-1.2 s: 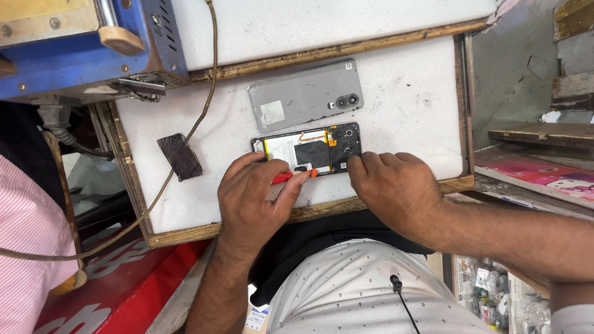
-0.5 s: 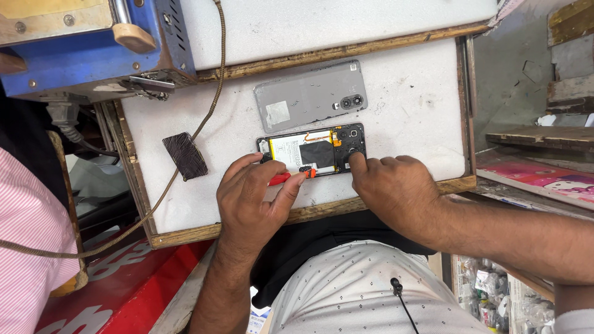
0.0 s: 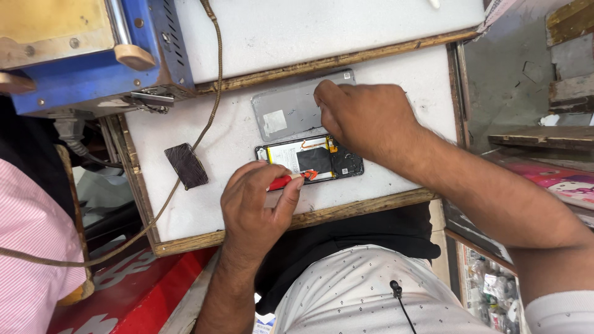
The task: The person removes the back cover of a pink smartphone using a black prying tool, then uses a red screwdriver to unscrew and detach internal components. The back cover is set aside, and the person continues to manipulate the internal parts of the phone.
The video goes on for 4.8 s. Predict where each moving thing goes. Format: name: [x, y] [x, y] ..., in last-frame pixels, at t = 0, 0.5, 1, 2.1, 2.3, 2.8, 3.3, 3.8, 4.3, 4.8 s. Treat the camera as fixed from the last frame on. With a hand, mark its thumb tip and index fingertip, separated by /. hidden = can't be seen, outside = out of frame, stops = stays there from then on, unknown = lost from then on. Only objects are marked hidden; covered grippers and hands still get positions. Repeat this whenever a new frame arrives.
red screwdriver: [284, 181] [328, 159] [359, 164] hidden hidden hidden hidden [397, 177] [398, 176] hidden
left hand: [301, 178]/[283, 168] [338, 161]/[327, 143] [367, 167]/[364, 147] [394, 181]/[410, 167] [374, 169]/[394, 152] [380, 166]/[400, 152] [392, 168]/[399, 156] [406, 177]/[414, 171] [399, 191]/[419, 183] [391, 183]/[409, 167]
right hand: [324, 108]/[328, 100] [338, 103]/[344, 94] [373, 105]/[369, 96] [381, 157]/[375, 144] [383, 162]/[377, 147] [384, 159]/[377, 146] [378, 163]/[375, 148] [379, 162]/[375, 147] [385, 166]/[379, 148] [382, 179]/[382, 164]

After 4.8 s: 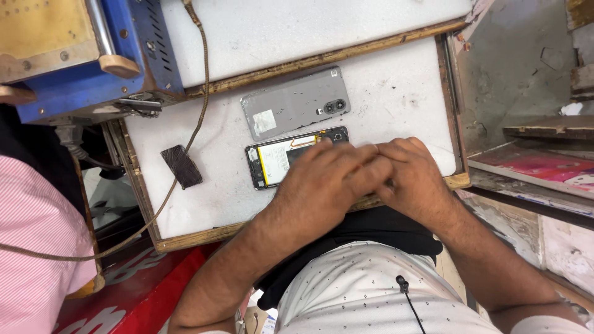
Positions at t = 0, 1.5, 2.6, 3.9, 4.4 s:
red screwdriver: hidden [309, 149] hidden hidden [312, 137]
left hand: [367, 182]/[381, 165] [327, 152]/[305, 131] [362, 137]/[371, 110] [356, 151]/[346, 140] [333, 140]/[314, 117]
right hand: [367, 177]/[365, 162] [369, 120]/[359, 111] [364, 142]/[365, 129] [362, 150]/[362, 135] [353, 150]/[352, 140]

